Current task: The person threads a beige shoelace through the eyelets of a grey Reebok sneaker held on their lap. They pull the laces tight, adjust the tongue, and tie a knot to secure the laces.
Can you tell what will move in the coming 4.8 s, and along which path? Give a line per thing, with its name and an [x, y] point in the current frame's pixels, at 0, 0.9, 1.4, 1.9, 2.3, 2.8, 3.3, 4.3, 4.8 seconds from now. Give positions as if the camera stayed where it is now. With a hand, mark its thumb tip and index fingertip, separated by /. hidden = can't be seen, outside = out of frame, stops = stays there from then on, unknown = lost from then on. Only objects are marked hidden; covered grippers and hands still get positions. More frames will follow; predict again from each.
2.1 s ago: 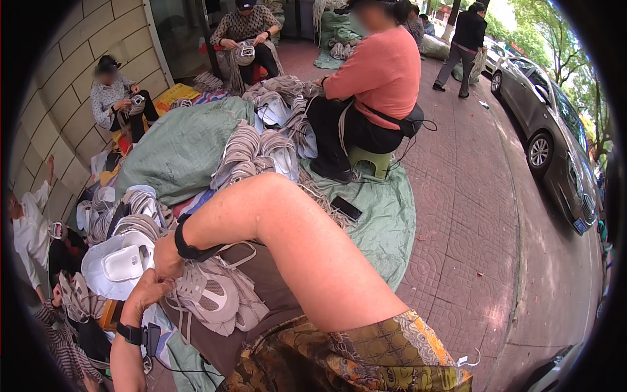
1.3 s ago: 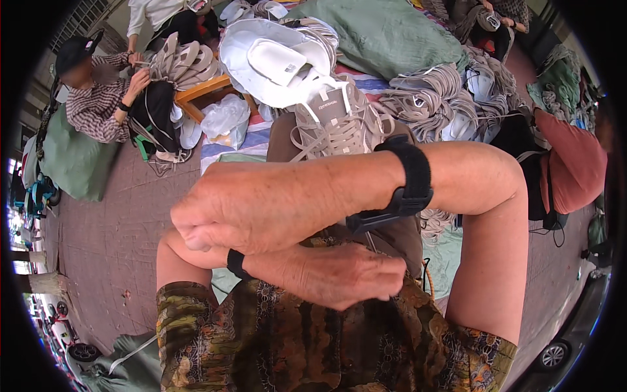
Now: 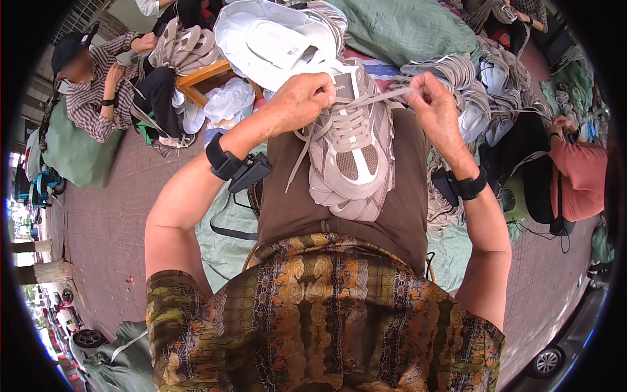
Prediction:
beige shoelace: [353, 110] [327, 116] [329, 116] [339, 114] [350, 107] [361, 102] [350, 112] [347, 113] [348, 116]
left hand: [329, 99]/[326, 102] [219, 149]/[212, 155] [266, 135]/[266, 128] [311, 124]/[306, 129] [316, 132]/[309, 129] [317, 122]/[314, 109] [321, 126]/[316, 120] [332, 116]/[330, 111] [319, 113]/[320, 111]
right hand: [410, 93]/[413, 93] [365, 109]/[368, 109] [364, 109]/[363, 97] [360, 93]/[366, 92] [449, 62]/[450, 72] [463, 38]/[465, 41] [385, 109]/[386, 106] [368, 120]/[372, 118] [377, 117]/[375, 109]

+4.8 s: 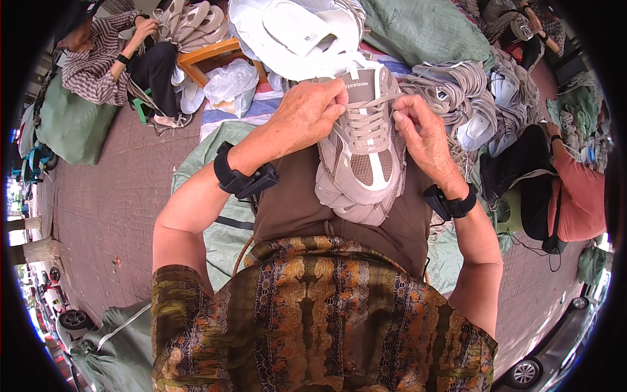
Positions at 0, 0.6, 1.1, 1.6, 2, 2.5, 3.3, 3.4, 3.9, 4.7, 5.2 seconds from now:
grey Reebok sneaker upper: [368, 129] [363, 127] [366, 128] [367, 128] [350, 134] [354, 126] [362, 127] [366, 130] [367, 129] [364, 131] [361, 129]
beige shoelace: [367, 112] [361, 108] [364, 110] [365, 109] [344, 115] [346, 113] [358, 115] [366, 110] [366, 109] [362, 113] [349, 111]
left hand: [338, 105]/[339, 102] [318, 105]/[316, 107] [339, 93]/[340, 96] [332, 91]/[338, 94] [325, 93]/[325, 93] [323, 97]/[324, 96] [331, 105]/[333, 108] [336, 105]/[337, 108] [341, 106]/[343, 110] [337, 115]/[335, 123] [299, 115]/[298, 127]
right hand: [398, 118]/[396, 109] [394, 105]/[390, 92] [390, 111]/[387, 106] [406, 113]/[397, 99] [375, 118]/[373, 107] [375, 122]/[372, 109] [385, 125]/[375, 105] [395, 115]/[389, 92] [391, 113]/[393, 100] [389, 110]/[393, 108] [385, 112]/[390, 111]

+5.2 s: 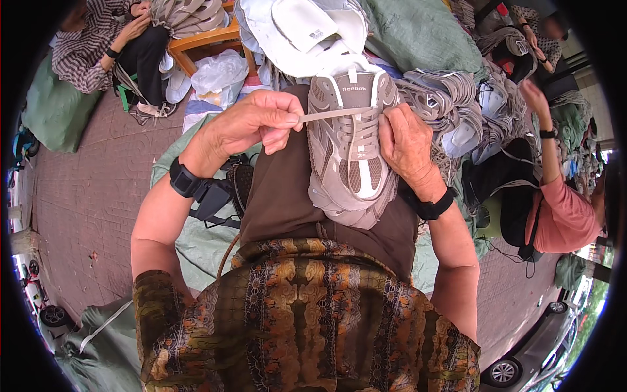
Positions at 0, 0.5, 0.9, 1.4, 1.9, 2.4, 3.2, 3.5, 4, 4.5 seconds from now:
grey Reebok sneaker upper: [357, 134] [343, 132] [340, 124] [341, 108] [328, 94] [305, 84] [351, 113] [325, 102] [324, 92] [328, 87]
beige shoelace: [351, 117] [341, 110] [333, 105] [342, 94] [334, 81] [307, 74] [352, 97] [328, 88] [329, 79] [334, 78]
left hand: [299, 117]/[296, 129] [273, 109]/[266, 113] [259, 100]/[260, 104] [252, 113]/[251, 111] [244, 94]/[237, 96] [177, 102]/[172, 105] [165, 143]/[165, 143] [153, 141]/[155, 136] [146, 129]/[141, 131] [148, 121]/[146, 122]
right hand: [382, 119]/[387, 119] [345, 145]/[358, 137] [357, 102]/[357, 104] [402, 120]/[395, 110] [410, 88]/[411, 83] [350, 98]/[353, 88] [455, 123]/[455, 114] [449, 134]/[452, 130] [486, 164]/[485, 162] [482, 176]/[485, 171]

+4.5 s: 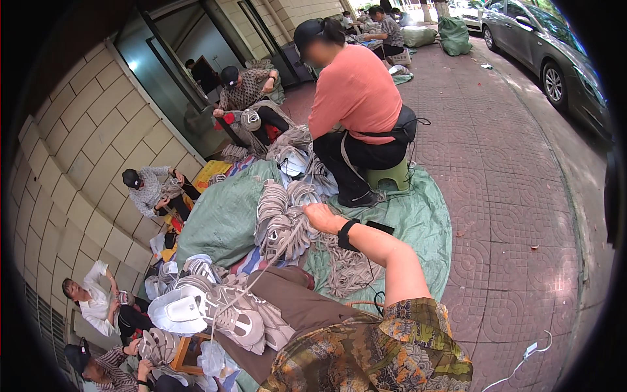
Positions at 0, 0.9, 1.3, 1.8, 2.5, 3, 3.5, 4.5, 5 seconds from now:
grey Reebok sneaker upper: [225, 314] [234, 314] [235, 314] [235, 316] [234, 314] [235, 315] [240, 314] [243, 313] [209, 325]
beige shoelace: [221, 309] [229, 311] [230, 311] [231, 313] [232, 311] [232, 312] [237, 312] [242, 311] [226, 315]
left hand: outside [212, 325]/[212, 323] [217, 320]/[216, 317] [217, 321]/[212, 318] [220, 318]/[218, 311] [225, 322]/[224, 313] [223, 317]/[226, 313] [225, 313]/[226, 312] [280, 355]/[273, 349]
right hand: [311, 215]/[308, 212] [225, 289]/[222, 287] [226, 292]/[220, 290] [223, 291]/[221, 288] [221, 294]/[212, 296] [223, 291]/[217, 297] [231, 291]/[228, 292] [226, 299]/[226, 297] [194, 353]/[199, 349]

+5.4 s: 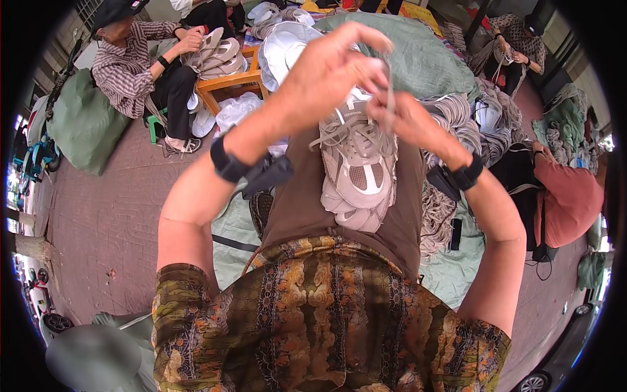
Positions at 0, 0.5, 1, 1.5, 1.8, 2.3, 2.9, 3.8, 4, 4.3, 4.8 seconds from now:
beige shoelace: [358, 132] [358, 139] [358, 133] [345, 126] [341, 125] [348, 130] [355, 129] [368, 117] [371, 117] [366, 115] [363, 123]
left hand: [380, 66]/[388, 59] [342, 132]/[337, 123] [331, 120]/[331, 119] [254, 133]/[252, 133] [237, 138]/[235, 138] [309, 136]/[311, 131] [329, 121]/[327, 123] [341, 118]/[343, 111] [346, 126]/[352, 120] [342, 126]/[345, 111] [334, 127]/[339, 108]
right hand: [372, 117]/[372, 114] [389, 164]/[388, 157] [405, 106]/[401, 120] [373, 104]/[373, 119] [372, 109]/[374, 122] [365, 115]/[362, 110] [368, 108]/[375, 114] [405, 88]/[407, 100] [422, 93]/[424, 105] [422, 79]/[424, 91] [420, 82]/[423, 88]

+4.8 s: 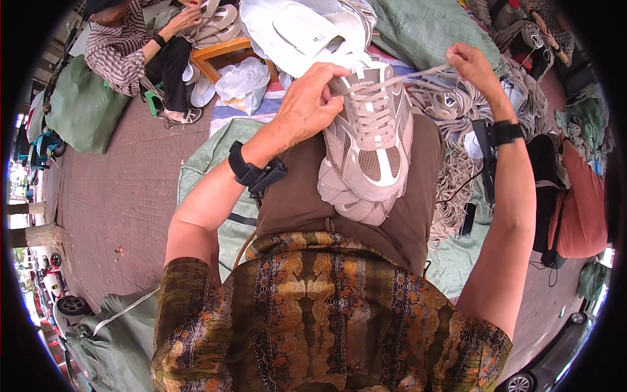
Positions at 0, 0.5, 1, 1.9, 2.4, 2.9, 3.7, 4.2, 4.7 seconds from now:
beige shoelace: [376, 93] [370, 101] [367, 92] [368, 93] [370, 101] [370, 107] [372, 111] stops
left hand: [339, 100]/[345, 77] [341, 98]/[336, 95] [294, 104]/[304, 96] [187, 142]/[188, 140] [330, 79]/[334, 76] [338, 92]/[340, 87] [330, 98]/[336, 92] [340, 95]/[351, 83] [336, 101]/[351, 88]
right hand: [446, 52]/[449, 59] [387, 88]/[388, 81] [413, 74]/[411, 67] [514, 134]/[512, 131] [403, 77]/[401, 70] [397, 82]/[397, 75] [395, 82]/[394, 75] [407, 83]/[399, 70] [397, 94]/[384, 79]

